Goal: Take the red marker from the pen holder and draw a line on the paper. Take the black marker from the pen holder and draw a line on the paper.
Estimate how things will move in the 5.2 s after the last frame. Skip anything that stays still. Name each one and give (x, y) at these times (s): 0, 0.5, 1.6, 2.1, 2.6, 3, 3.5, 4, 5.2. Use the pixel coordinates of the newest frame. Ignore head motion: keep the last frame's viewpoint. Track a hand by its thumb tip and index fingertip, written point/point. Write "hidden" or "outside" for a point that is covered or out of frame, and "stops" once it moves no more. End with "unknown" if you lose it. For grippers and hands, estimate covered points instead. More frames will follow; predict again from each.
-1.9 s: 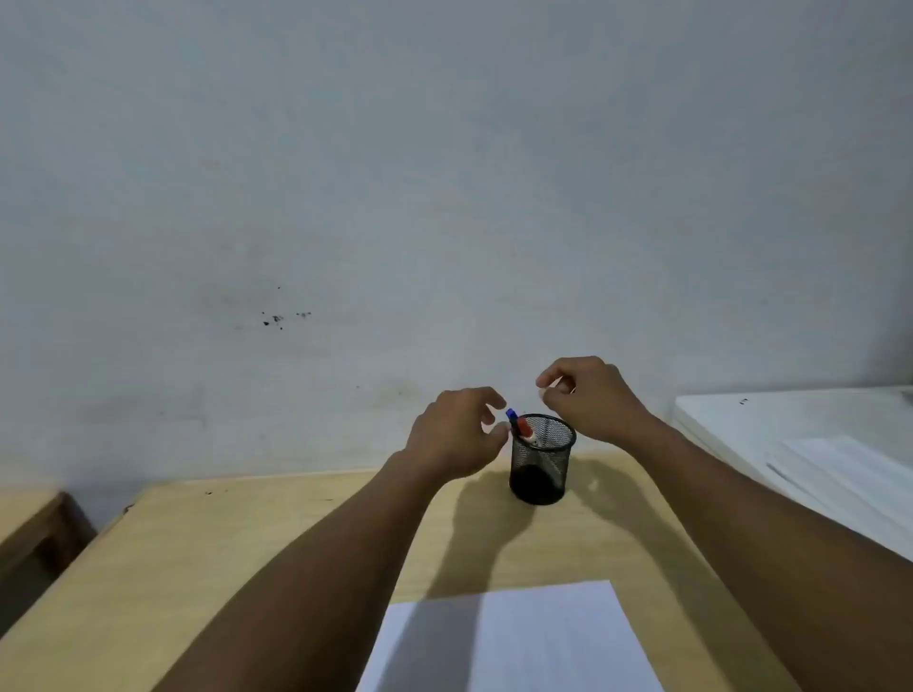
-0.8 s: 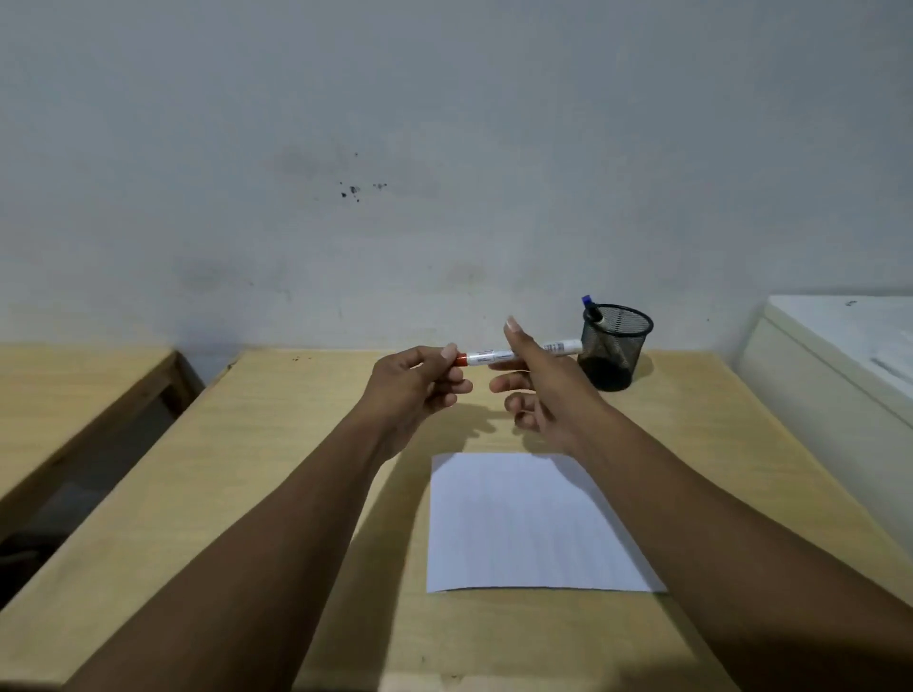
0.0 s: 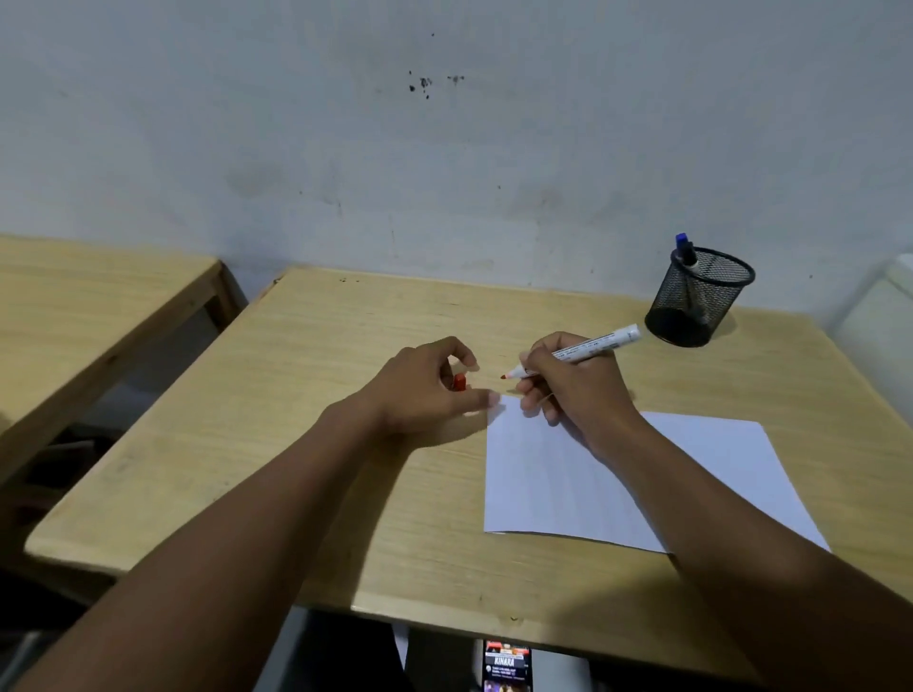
red marker: (573, 352) (554, 370) (648, 273) (661, 263) (717, 230) (713, 251) (708, 274) stops
black marker: (690, 268) (690, 268) (690, 268) (690, 268) (697, 265) (702, 262) (708, 258) (606, 229) (568, 357)
red marker cap: (459, 381) (460, 384) (547, 289) (596, 265) (642, 262) (675, 260) (713, 257) stops
black marker cap: (688, 254) (688, 254) (688, 254) (688, 254) hidden hidden hidden (565, 214) (471, 385)
left hand: (496, 394)/(476, 368) (509, 429)/(480, 369) (544, 284)/(549, 294) (595, 254)/(591, 272) (700, 179)/(674, 199) (751, 237)/(731, 233) (708, 232)/(701, 238) (559, 196)/(556, 220) (496, 421)/(484, 386)
right hand: (524, 358)/(528, 367) (504, 383)/(514, 391) (610, 271)/(603, 278) (630, 252)/(621, 287) (795, 231)/(789, 248) (766, 241)/(763, 254) (772, 250)/(763, 256) (610, 205)/(576, 262) (526, 370)/(524, 379)

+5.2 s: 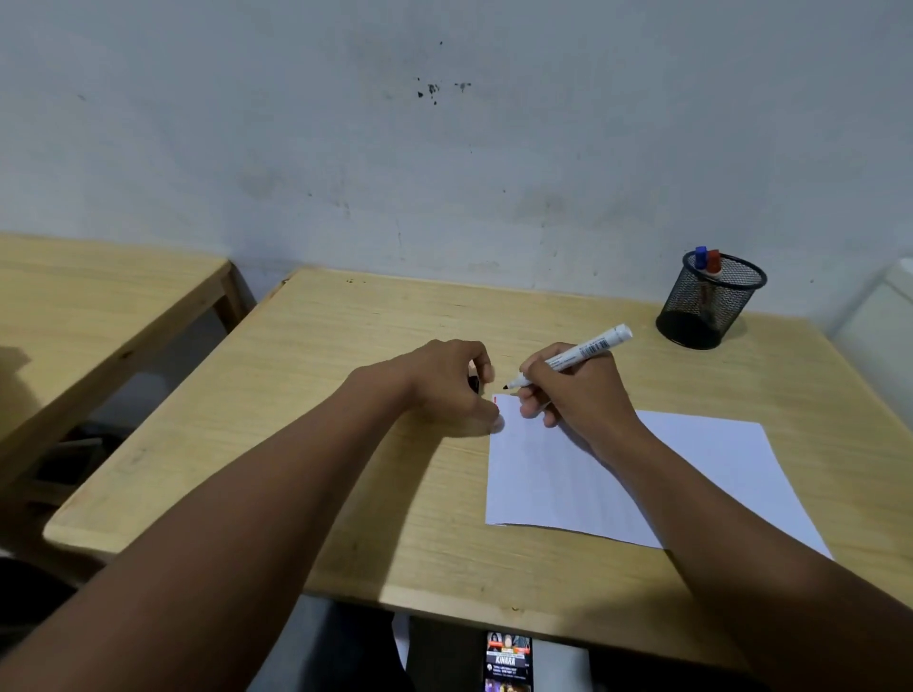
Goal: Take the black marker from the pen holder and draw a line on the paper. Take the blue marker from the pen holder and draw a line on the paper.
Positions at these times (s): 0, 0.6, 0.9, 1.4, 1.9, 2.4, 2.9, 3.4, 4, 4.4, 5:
black marker: (571, 357) (560, 367) (598, 333) (662, 270) (704, 232) (747, 267) (717, 238) (700, 267) stops
blue marker: (700, 271) (700, 271) (700, 271) (700, 271) (700, 271) (700, 271) (700, 271) (704, 251) (630, 223) (565, 307) (606, 336)
black marker cap: (475, 384) (473, 386) (475, 384) (570, 289) (638, 240) (662, 246) (682, 251) (701, 256) stops
blue marker cap: (700, 257) (700, 257) (700, 257) (700, 257) (700, 257) (700, 257) (700, 257) (703, 247) (608, 208) (510, 309) (462, 370)
left hand: (500, 419)/(488, 385) (506, 431)/(489, 380) (479, 378)/(478, 380) (566, 296)/(566, 294) (635, 243)/(628, 248) (731, 236)/(722, 236) (728, 200)/(718, 201) (698, 256)/(694, 253) (591, 200)/(586, 208) (509, 310)/(491, 312) (462, 385)/(461, 382)
right hand: (529, 370)/(528, 378) (514, 387)/(517, 389) (552, 338)/(551, 345) (627, 267)/(618, 274) (670, 227)/(659, 265) (806, 248)/(802, 261) (784, 237)/(777, 251) (758, 243)/(752, 259) (631, 221)/(602, 283) (547, 306)/(545, 317) (559, 338)/(550, 342)

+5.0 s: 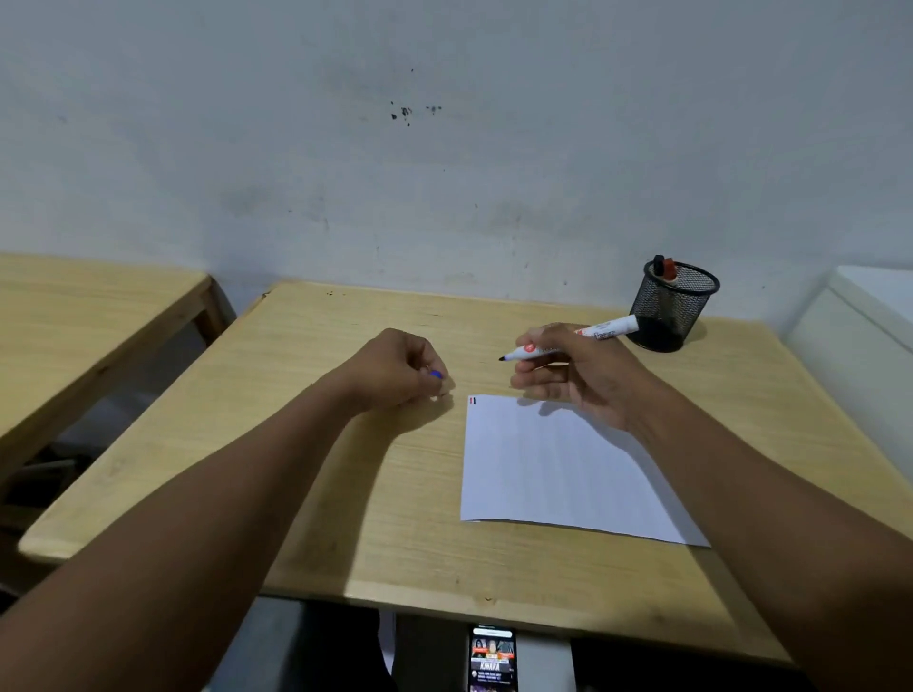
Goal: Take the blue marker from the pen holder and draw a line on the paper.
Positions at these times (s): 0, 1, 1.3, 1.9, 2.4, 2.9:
blue marker: (571, 340) (537, 373) (584, 321) (640, 245) (659, 216) (690, 255)
blue marker cap: (438, 375) (445, 390) (439, 354) (561, 257) (600, 219) hidden
left hand: (438, 390)/(437, 388) (479, 427)/(461, 384) (452, 366)/(448, 367) (556, 262)/(554, 266) (594, 221)/(580, 233) (672, 236)/(656, 237)
right hand: (527, 342)/(520, 347) (490, 391)/(498, 397) (530, 320)/(538, 322) (603, 249)/(590, 255) (641, 209)/(637, 261) (716, 246)/(723, 261)

